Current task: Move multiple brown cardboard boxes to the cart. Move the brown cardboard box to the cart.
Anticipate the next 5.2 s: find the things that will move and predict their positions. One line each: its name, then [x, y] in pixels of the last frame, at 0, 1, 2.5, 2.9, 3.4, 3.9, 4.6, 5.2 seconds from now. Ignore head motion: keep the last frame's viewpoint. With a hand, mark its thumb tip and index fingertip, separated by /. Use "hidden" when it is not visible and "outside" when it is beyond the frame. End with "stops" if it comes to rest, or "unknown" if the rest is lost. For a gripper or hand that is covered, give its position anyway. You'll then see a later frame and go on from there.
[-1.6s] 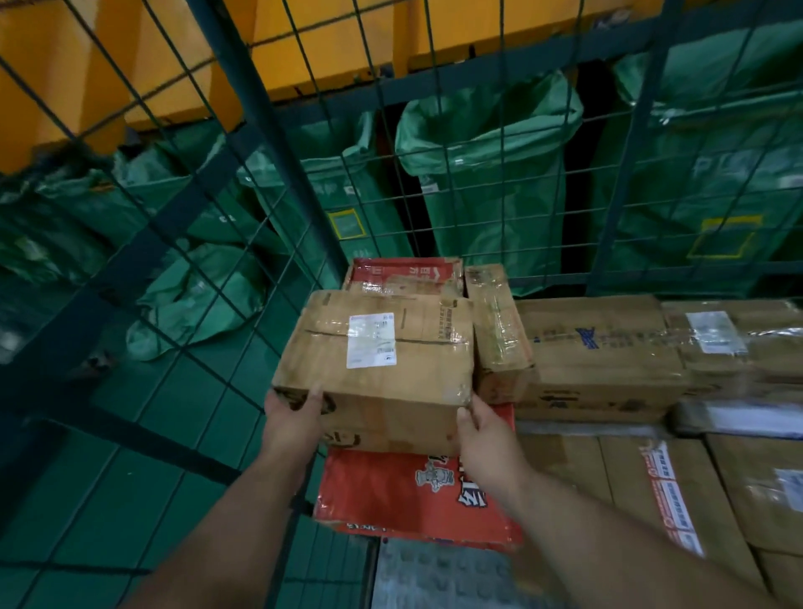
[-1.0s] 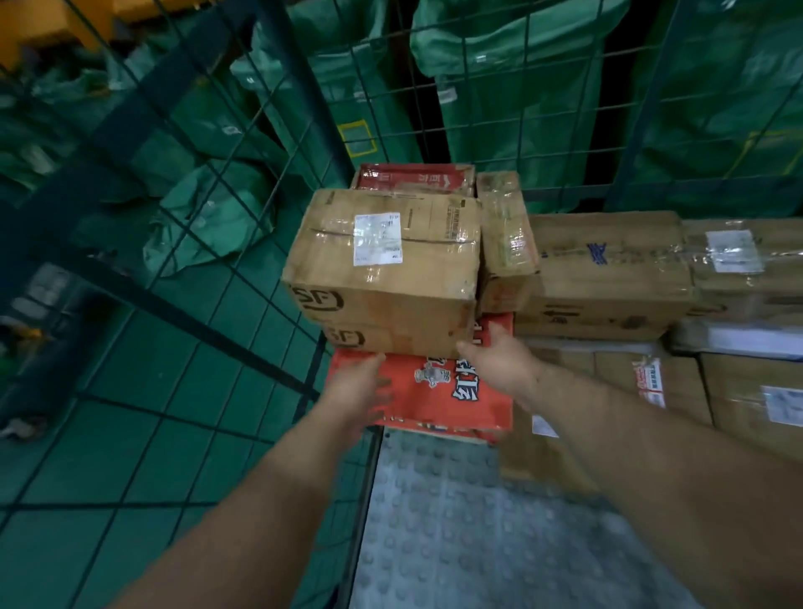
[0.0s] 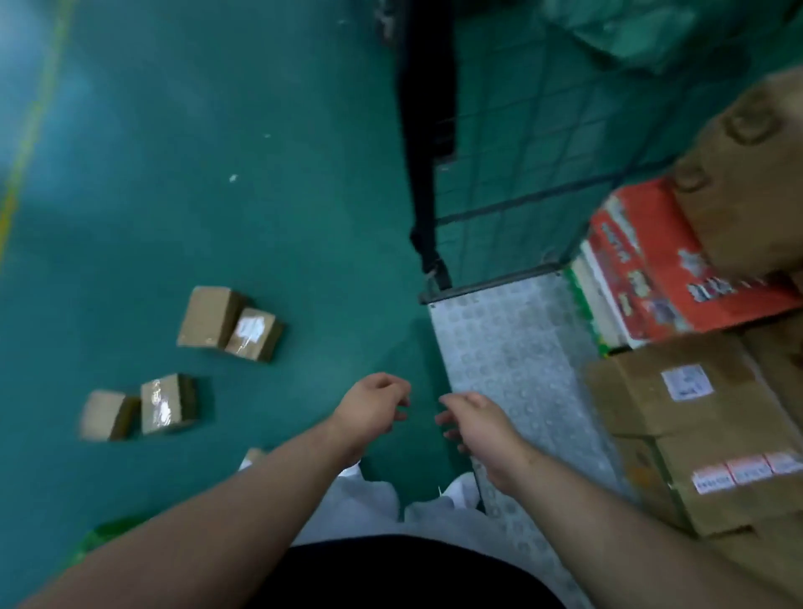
brown cardboard box with COFFEE tape: [210, 316] [210, 316] [210, 316] [210, 316] [210, 316] [182, 308] [107, 257] [159, 396]
left hand: [406, 386]/[410, 392] outside outside/[13, 321] [108, 326]/[109, 320] unknown
right hand: [448, 399]/[441, 409] [44, 392]/[56, 399] [85, 213]/[91, 217] [159, 242]/[172, 243] unknown

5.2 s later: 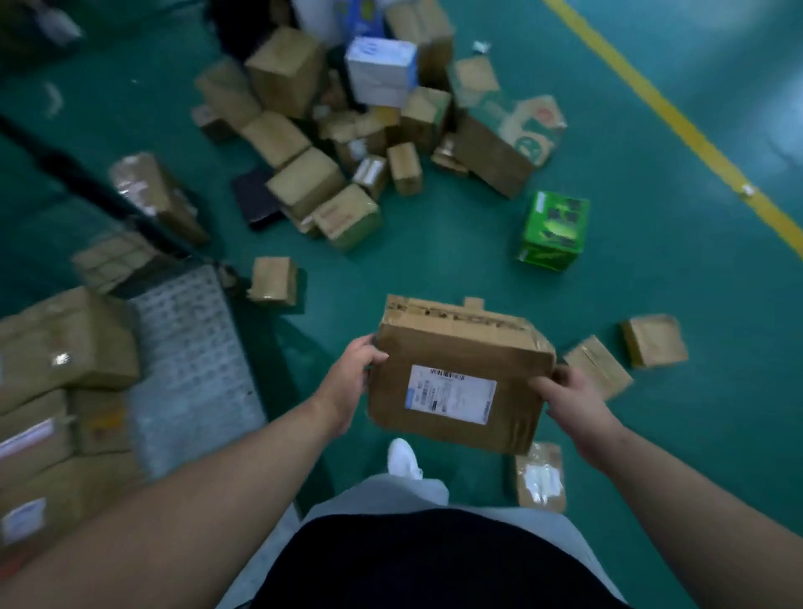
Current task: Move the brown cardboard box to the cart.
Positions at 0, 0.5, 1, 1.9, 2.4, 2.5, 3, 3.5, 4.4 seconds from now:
brown cardboard box with COFFEE tape: [459, 377] [245, 347] [68, 357] outside outside outside outside outside outside
left hand: [386, 356]/[392, 339] [172, 385]/[169, 363] [2, 443]/outside outside outside outside outside outside outside
right hand: [527, 376]/[532, 368] [300, 303]/[286, 277] [101, 288]/[103, 294] outside outside outside outside outside outside

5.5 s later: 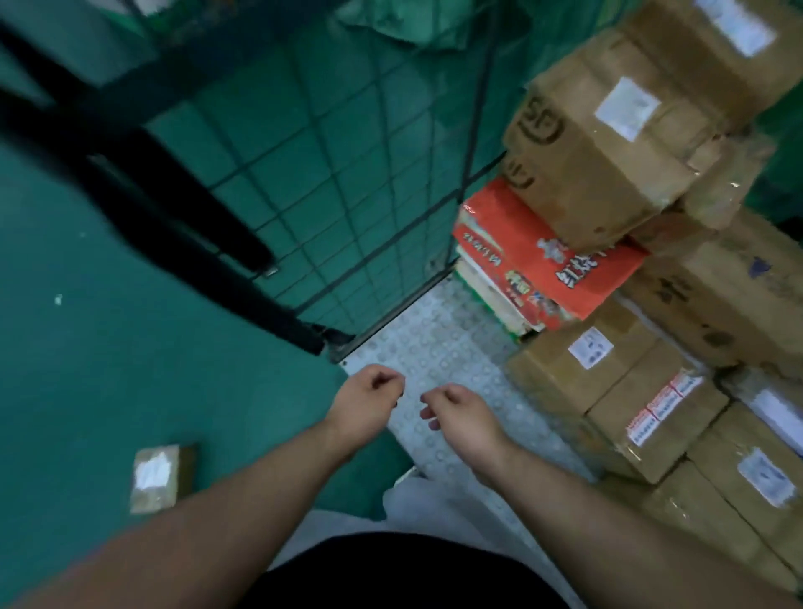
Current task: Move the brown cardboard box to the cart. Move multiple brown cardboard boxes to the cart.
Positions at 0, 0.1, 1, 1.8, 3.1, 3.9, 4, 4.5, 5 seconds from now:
left hand: [402, 381]/[407, 388] [353, 396]/[358, 403] outside outside outside outside outside outside outside
right hand: [429, 395]/[423, 406] [385, 409]/[380, 418] outside outside outside outside outside outside outside

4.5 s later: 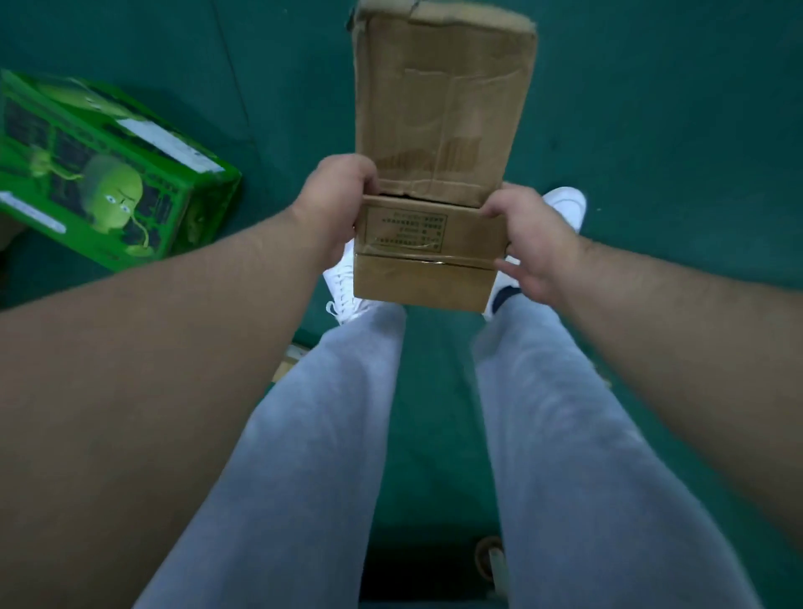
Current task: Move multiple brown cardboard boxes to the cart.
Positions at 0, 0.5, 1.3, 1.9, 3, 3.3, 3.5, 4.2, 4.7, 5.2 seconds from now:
plain worn square cardboard box: [439, 105] hidden outside outside outside outside outside outside outside outside
small cardboard box with green print: [428, 252] [316, 542] outside outside outside outside outside outside outside outside

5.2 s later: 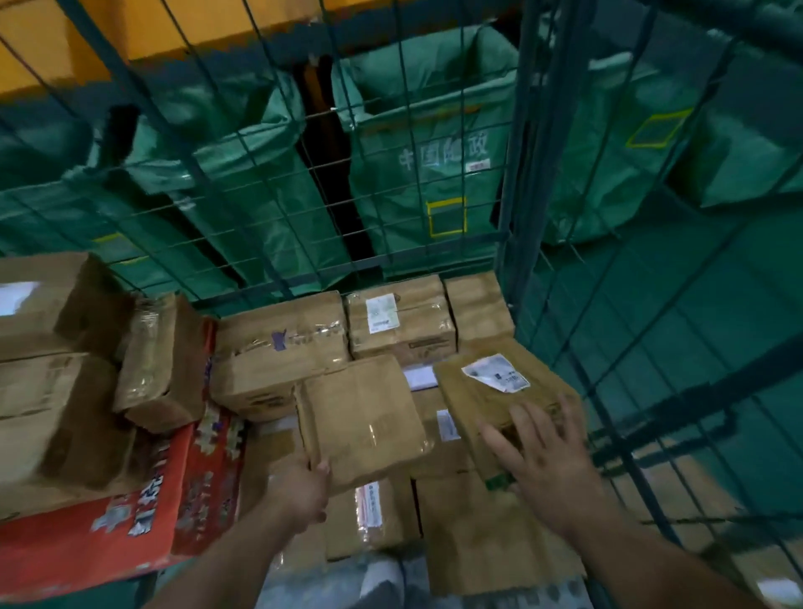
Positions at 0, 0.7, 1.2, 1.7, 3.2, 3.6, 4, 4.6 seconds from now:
plain worn square cardboard box: [363, 421] [397, 318] [413, 294] [413, 298] [413, 298] [413, 298] hidden hidden
small cardboard box with green print: [506, 402] [489, 298] [488, 295] [483, 295] [483, 295] [483, 295] hidden hidden
left hand: [323, 458]/[318, 457] [368, 338]/[365, 349] [394, 306]/[374, 315] [395, 321]/[382, 342] outside outside unknown
right hand: [544, 522]/[494, 422] [488, 344]/[467, 300] [509, 351]/[472, 312] [489, 376]/[485, 326] outside outside unknown

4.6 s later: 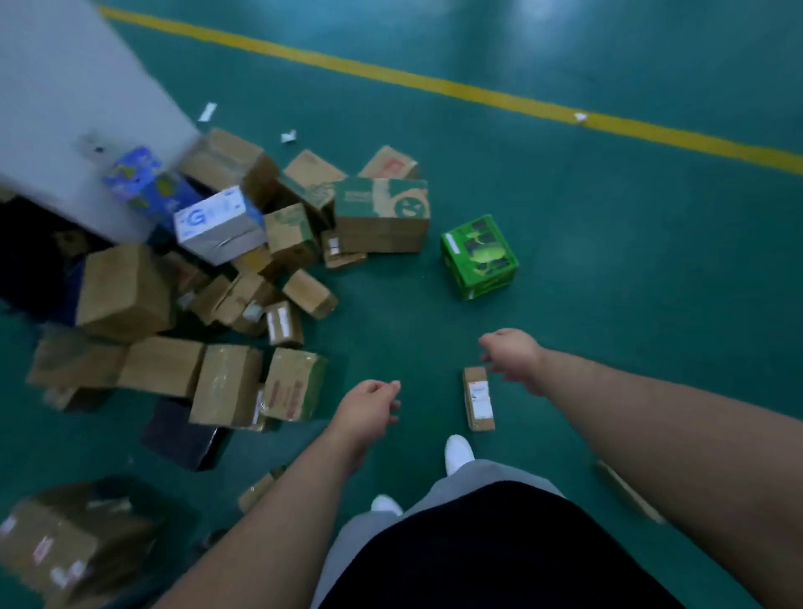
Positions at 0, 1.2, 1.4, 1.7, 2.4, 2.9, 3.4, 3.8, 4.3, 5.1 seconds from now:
small cardboard box with overlapping white labels: [630, 491] [630, 491] [630, 491] [630, 491] [630, 491] [630, 491] [655, 486] [693, 488] outside outside
narrow cardboard box with white and red label: [478, 398] [478, 398] [478, 398] [478, 398] [478, 398] [478, 398] [618, 421] [613, 412] [723, 436] outside
left hand: [395, 381]/[399, 396] [659, 481]/[641, 481] [725, 512]/[699, 508] [755, 517]/[735, 513] [774, 413]/[752, 407] [670, 436]/[660, 410] [665, 452]/[667, 426] [697, 458]/[686, 437] outside outside
right hand: [484, 343]/[482, 345] [709, 607]/[686, 601] outside outside [765, 469]/[753, 465] [662, 490]/[646, 491] [668, 485]/[656, 499] [731, 511]/[707, 508] outside unknown

